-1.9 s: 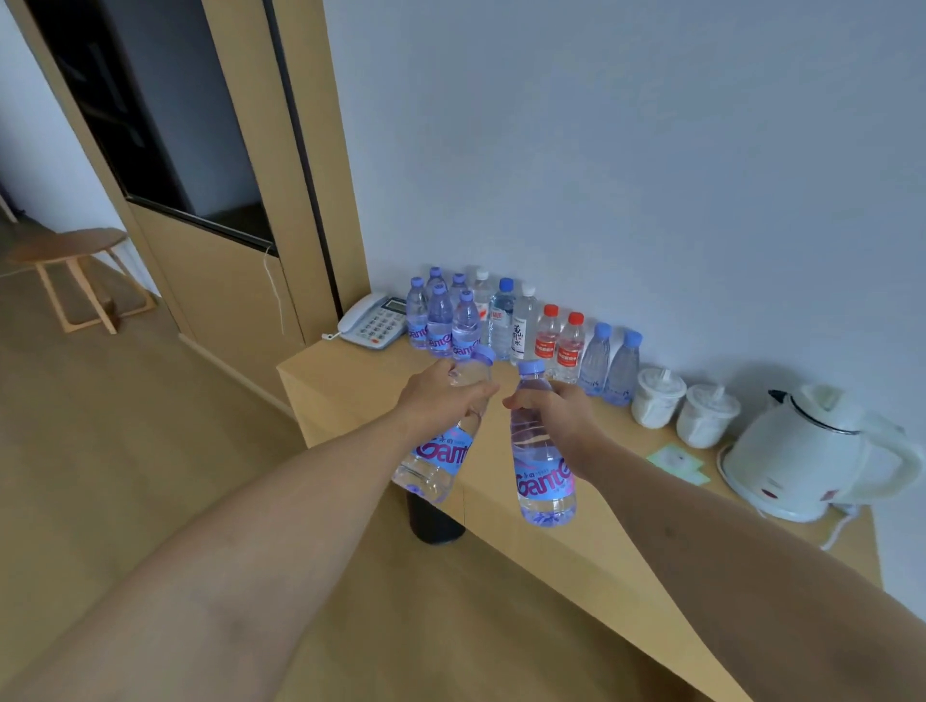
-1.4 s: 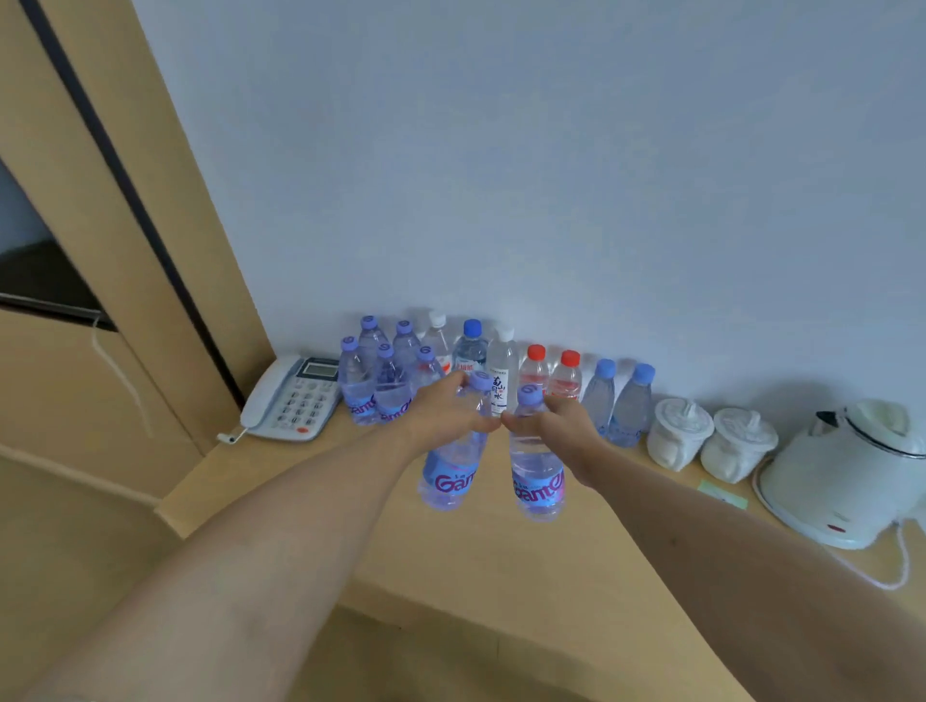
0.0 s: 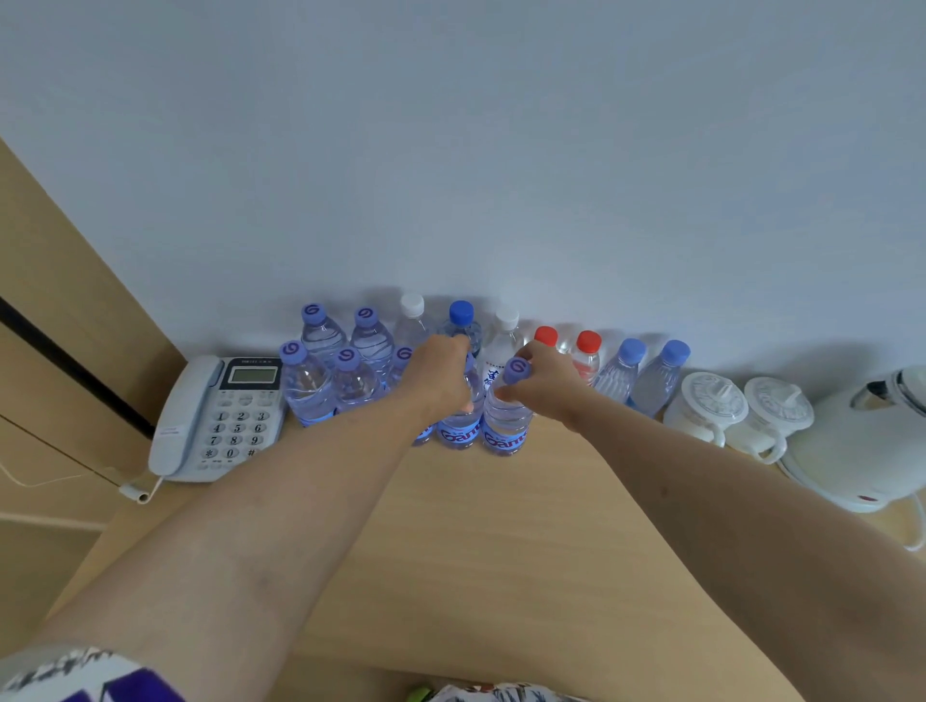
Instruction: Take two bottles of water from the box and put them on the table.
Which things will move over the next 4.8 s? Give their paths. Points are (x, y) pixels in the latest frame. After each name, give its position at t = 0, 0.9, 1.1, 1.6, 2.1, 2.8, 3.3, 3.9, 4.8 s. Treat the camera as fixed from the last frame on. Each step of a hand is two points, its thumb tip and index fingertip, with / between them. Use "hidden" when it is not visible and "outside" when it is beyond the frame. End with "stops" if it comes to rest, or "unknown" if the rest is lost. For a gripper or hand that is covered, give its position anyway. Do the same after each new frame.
left hand: (455, 396)/(455, 373) (534, 391)/(535, 343) (614, 415)/(620, 356) outside unknown
right hand: (500, 393)/(513, 371) (559, 438)/(582, 372) (625, 457)/(661, 394) outside unknown

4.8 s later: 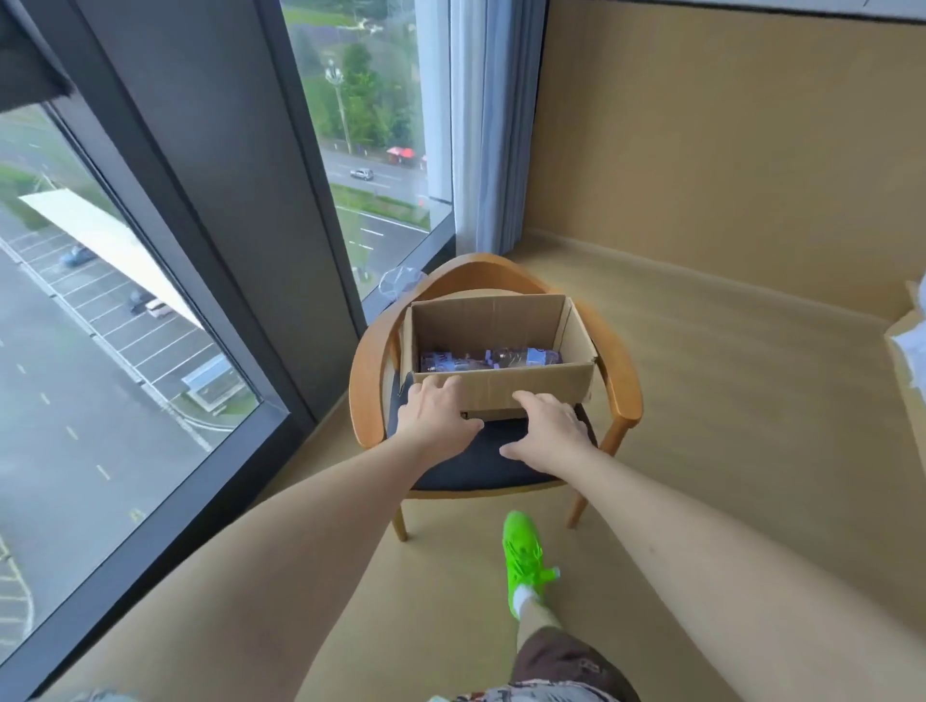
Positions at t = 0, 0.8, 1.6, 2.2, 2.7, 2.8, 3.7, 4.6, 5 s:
Ganten water bottle with purple cap: hidden (466, 345) (459, 373) (462, 366) (448, 296) (438, 273) (213, 326) hidden hidden
Ganten water bottle with colorful label: hidden (539, 356) (536, 390) (529, 369) (501, 305) (489, 281) (325, 262) hidden hidden
left hand: (482, 416)/(458, 378) (474, 359)/(461, 351) (476, 384)/(475, 371) (473, 380)/(478, 367) (466, 300)/(458, 280) (461, 270)/(450, 250) (209, 255)/(151, 265) unknown
right hand: (499, 446)/(518, 391) (508, 371)/(512, 359) (516, 401)/(512, 400) (515, 378)/(512, 369) (484, 308)/(491, 292) (468, 282)/(480, 268) (280, 285)/(271, 266) unknown

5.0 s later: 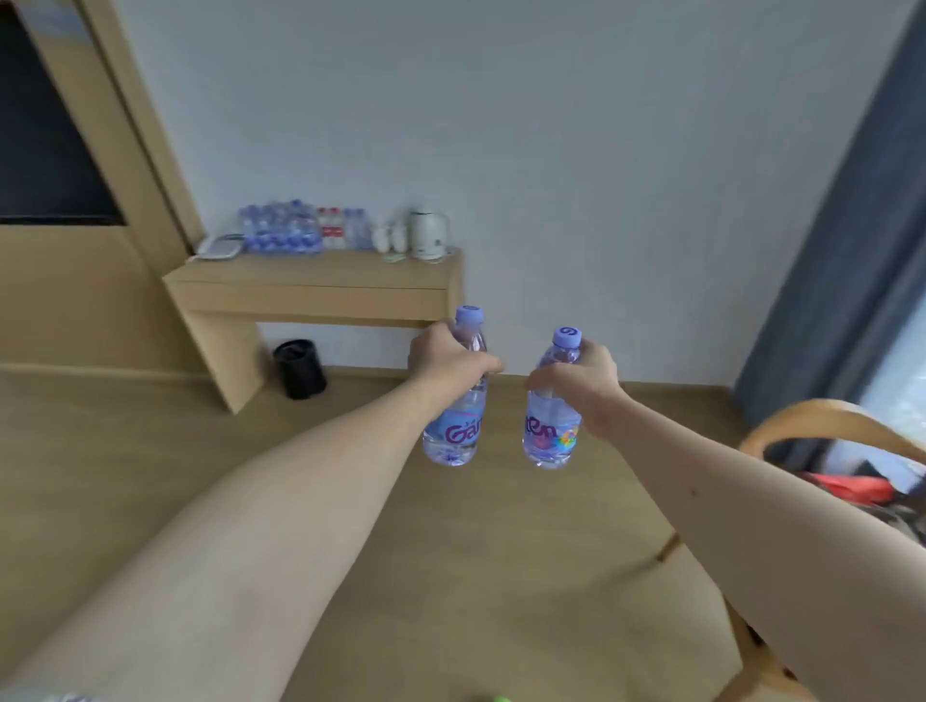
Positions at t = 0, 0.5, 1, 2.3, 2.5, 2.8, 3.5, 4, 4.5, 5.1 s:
Ganten water bottle with purple cap: (457, 391) (400, 275) (326, 235) (320, 191) (318, 197) (312, 200) stops
Ganten water bottle with colorful label: (554, 401) (456, 288) (371, 250) (347, 203) (344, 207) (338, 206) (336, 209) (333, 206) (329, 210) (326, 208)
left hand: (503, 364)/(474, 347) (420, 277)/(395, 274) (354, 241)/(340, 238) (331, 191)/(324, 201) (334, 203)/(328, 208) (335, 210)/(332, 215) (335, 219)/(330, 221) stops
right hand: (532, 385)/(543, 373) (438, 297)/(440, 290) (361, 262)/(368, 255) (335, 206)/(343, 212) (337, 213)/(344, 215) (335, 214)/(342, 218) (336, 222)/(348, 225) (339, 217)/(349, 214) stops

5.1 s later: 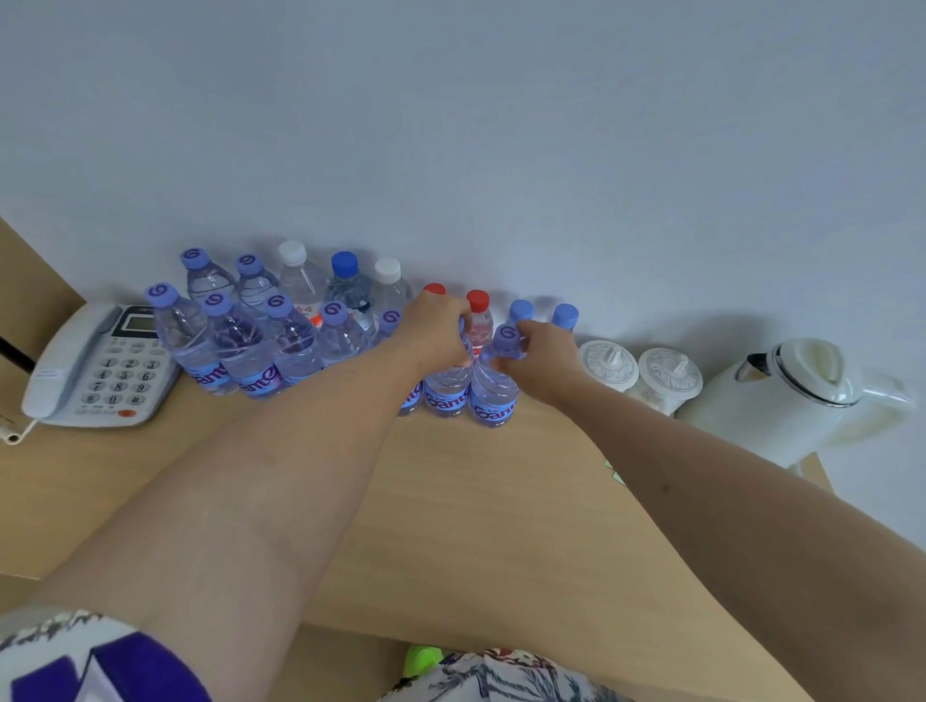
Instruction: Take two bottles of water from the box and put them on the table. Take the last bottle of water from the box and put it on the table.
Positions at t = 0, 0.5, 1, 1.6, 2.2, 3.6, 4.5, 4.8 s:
left hand: (463, 351)/(467, 328) (468, 351)/(472, 317) (695, 388)/(695, 338) outside unknown
right hand: (497, 355)/(514, 354) (500, 363)/(518, 348) (710, 426)/(754, 379) outside unknown

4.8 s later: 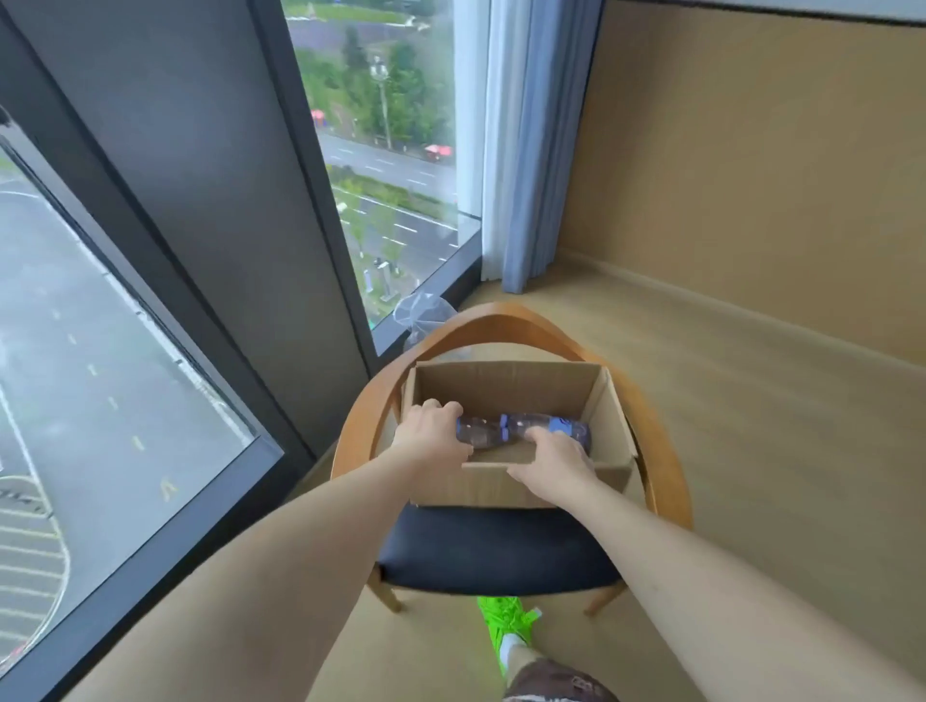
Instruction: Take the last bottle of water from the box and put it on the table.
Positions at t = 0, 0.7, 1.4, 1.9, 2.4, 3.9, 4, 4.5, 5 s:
Ganten water bottle with purple cap: hidden (476, 450) (467, 479) (469, 475) (475, 430) hidden hidden hidden hidden
Ganten water bottle with purple cap: (548, 428) (548, 428) (541, 459) (539, 452) (533, 428) hidden hidden hidden hidden
left hand: (469, 443)/(459, 414) (485, 452)/(477, 435) (477, 488)/(482, 470) (482, 482)/(482, 466) (485, 444)/(479, 421) unknown
right hand: (508, 462)/(526, 430) (524, 452)/(533, 437) (533, 466)/(532, 443) (529, 463)/(533, 444) (518, 434)/(523, 413) unknown

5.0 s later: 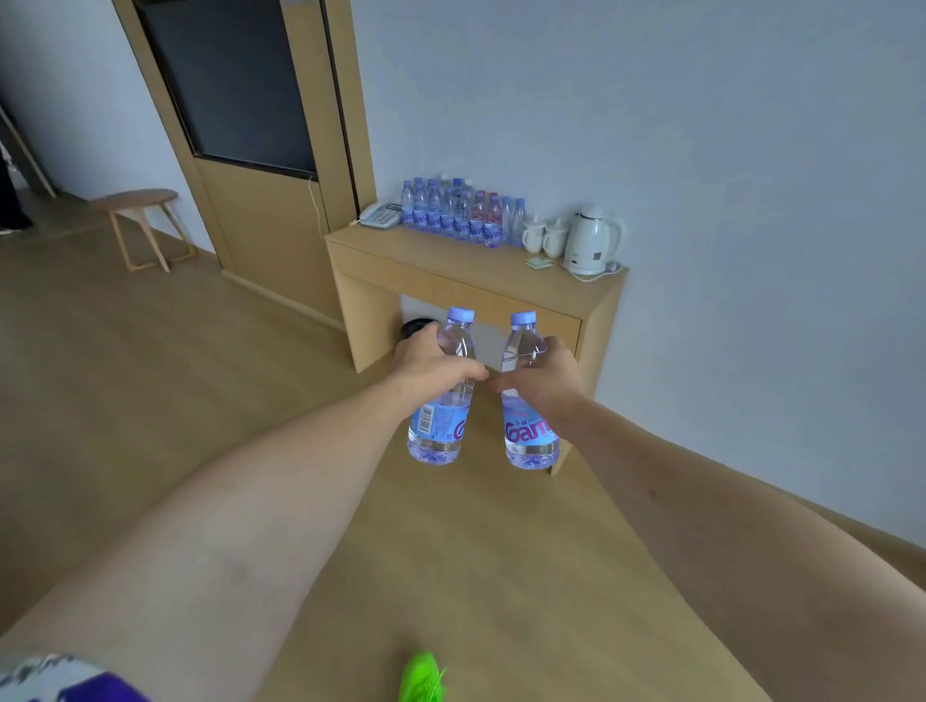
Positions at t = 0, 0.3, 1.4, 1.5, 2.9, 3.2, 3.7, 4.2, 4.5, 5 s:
Ganten water bottle with purple cap: (443, 391) (408, 305) (421, 223) (428, 222) (471, 214) (473, 217) (453, 209) (412, 202) (395, 198) (392, 202)
Ganten water bottle with purple cap: (528, 394) (479, 312) (469, 237) (472, 239) (506, 220) stops
left hand: (487, 371)/(462, 350) (441, 289)/(425, 274) (440, 222)/(435, 212) (444, 223)/(441, 211) (473, 219)/(476, 209) (474, 219)/(478, 213) (455, 214)/(457, 203) (413, 206)/(414, 195) (396, 203)/(397, 193) (389, 206)/(397, 196)
right hand: (488, 381)/(524, 353) (442, 291)/(478, 281) (450, 222)/(469, 219) (455, 224)/(473, 222) (501, 217)/(510, 212) (499, 220)/(519, 216) (465, 223)/(475, 226) (426, 210)/(434, 211) (410, 204)/(419, 208) (401, 203)/(410, 208)

